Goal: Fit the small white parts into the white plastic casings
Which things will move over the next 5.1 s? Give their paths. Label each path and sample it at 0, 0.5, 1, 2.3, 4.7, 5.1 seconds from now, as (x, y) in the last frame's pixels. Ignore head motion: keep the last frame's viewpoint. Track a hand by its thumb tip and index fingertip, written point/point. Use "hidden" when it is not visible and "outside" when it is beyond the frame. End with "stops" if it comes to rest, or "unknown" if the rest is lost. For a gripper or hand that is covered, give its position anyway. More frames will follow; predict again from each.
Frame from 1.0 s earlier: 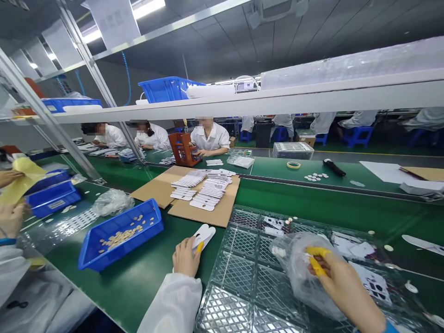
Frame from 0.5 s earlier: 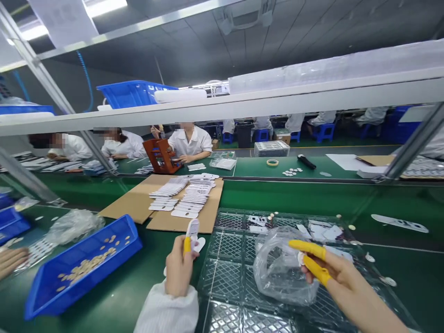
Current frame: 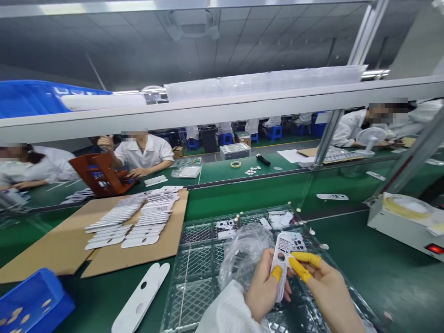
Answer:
white oblong plastic casing: (280, 265) (279, 263) (281, 259) (279, 260) (284, 208) (299, 198)
small white plate with cutouts: hidden hidden (338, 308) (399, 281) hidden hidden
left hand: (285, 265)/(283, 260) (286, 279)/(286, 271) (285, 269)/(288, 267) (281, 263)/(282, 263) (277, 263)/(277, 254) (279, 274)/(280, 262)
right hand: (292, 268)/(292, 257) (288, 271)/(291, 265) (352, 308)/(338, 298) (399, 277)/(393, 269) (289, 218)/(291, 225) (300, 197)/(299, 197)

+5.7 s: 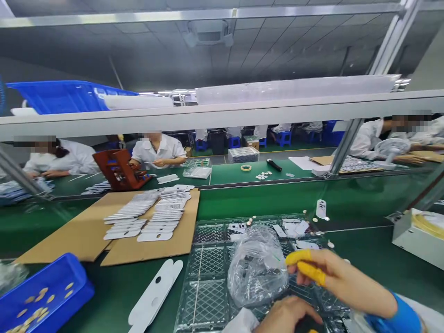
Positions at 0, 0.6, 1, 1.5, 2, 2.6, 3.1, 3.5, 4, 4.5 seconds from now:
white oblong plastic casing: (153, 290) (155, 293) (155, 292) (242, 274) (297, 269) (301, 260) (312, 265) (314, 267) (305, 262) (299, 265)
small white plate with cutouts: hidden hidden hidden hidden hidden (363, 319) (390, 302) outside (366, 287) (294, 270)
small round white button: hidden hidden (250, 263) (275, 265) hidden hidden hidden hidden hidden hidden
left hand: outside/(327, 329) (154, 313)/(161, 300) (152, 319)/(154, 310) (242, 259)/(241, 260) (286, 268)/(290, 271) (292, 270)/(291, 265) (294, 270)/(294, 269) (295, 274)/(295, 271) (298, 278)/(296, 272) (289, 276)/(298, 270)
right hand: (303, 266)/(289, 264) (246, 260)/(241, 256) (254, 265)/(250, 264) (281, 269)/(274, 260) (295, 279)/(296, 279) (368, 316)/(354, 306) (388, 303)/(381, 287) outside (371, 284)/(370, 273) (299, 268)/(300, 259)

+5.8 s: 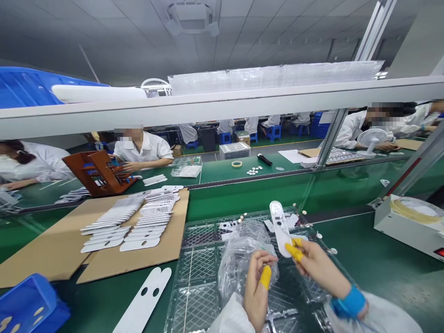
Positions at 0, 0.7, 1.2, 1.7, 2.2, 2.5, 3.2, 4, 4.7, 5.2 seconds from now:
white oblong plastic casing: (281, 228) (347, 189) stops
white oblong plastic casing: (139, 300) (139, 300) (139, 300) (146, 298) (172, 287) (249, 262) (267, 271) (263, 270) (266, 275) (263, 276)
small white plate with cutouts: (364, 329) (364, 329) (364, 329) (364, 329) (364, 329) (364, 329) (364, 329) (364, 329) (387, 305) (406, 286)
left hand: (268, 264)/(269, 256) (279, 279)/(280, 274) (163, 294)/(167, 282) (139, 328)/(148, 310) (173, 304)/(177, 294) (254, 259)/(250, 260) (264, 267)/(269, 268) (270, 268)/(268, 265) (270, 270)/(272, 272) (264, 267)/(266, 267)
right hand: (285, 250)/(291, 255) (277, 225)/(276, 229) (244, 262)/(235, 265) (227, 263)/(228, 259) (234, 257)/(233, 259) unknown

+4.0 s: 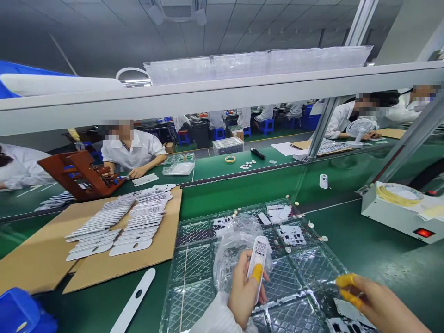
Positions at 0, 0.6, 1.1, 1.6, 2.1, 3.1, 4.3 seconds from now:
white oblong plastic casing: (257, 265) (261, 269) (257, 271) (258, 274) (259, 273) (263, 276) (266, 207)
small white plate with cutouts: (350, 310) (373, 286) (390, 268) (269, 262) (266, 260) (267, 266) hidden
left hand: (263, 263)/(262, 260) (264, 264)/(265, 266) (258, 262)/(260, 262) (257, 273)/(267, 259) (262, 268)/(268, 257) (266, 270)/(274, 265) (259, 267)/(259, 257)

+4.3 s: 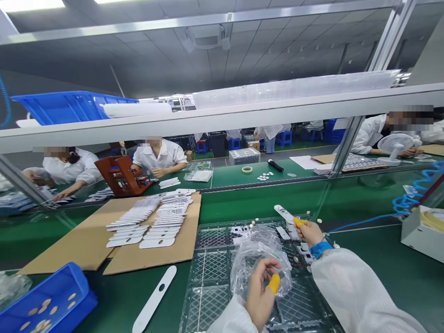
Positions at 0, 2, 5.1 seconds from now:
white oblong plastic casing: (287, 217) hidden (387, 204)
clear plastic bag, nearly empty: (259, 262) (97, 300) outside
clear plastic bag of small white parts: (12, 289) (12, 289) (280, 233)
left hand: (280, 276)/(279, 266) outside/(62, 330) (272, 229)/(266, 223)

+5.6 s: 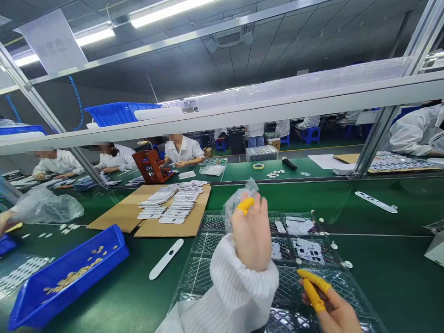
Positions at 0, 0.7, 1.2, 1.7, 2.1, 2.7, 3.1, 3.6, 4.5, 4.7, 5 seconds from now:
white oblong plastic casing: (166, 258) (166, 258) (166, 258) (169, 255) (182, 238) (233, 242) (242, 250) (239, 249) (239, 251) stops
clear plastic bag of small white parts: (239, 203) (253, 239) (244, 240) stops
small white plate with cutouts: hidden hidden hidden hidden hidden hidden hidden (290, 242) (338, 243) hidden hidden
small round white button: hidden hidden hidden hidden hidden (246, 240) (247, 249) hidden hidden hidden hidden
left hand: (252, 201)/(249, 194) (240, 244)/(249, 225) (226, 259)/(235, 236) (164, 263)/(168, 253) (184, 246)/(185, 241) (234, 239)/(237, 239) (244, 249)/(249, 246) (244, 248)/(245, 246) (239, 243)/(244, 244) (239, 243)/(243, 245) (241, 244)/(244, 249)
right hand: (314, 301)/(307, 280) (263, 244)/(265, 224) (261, 247)/(249, 234) (252, 249)/(246, 245) (253, 251)/(244, 244) (251, 243)/(249, 238) (254, 251)/(250, 248) (285, 243)/(284, 239) (343, 249)/(341, 238) unknown

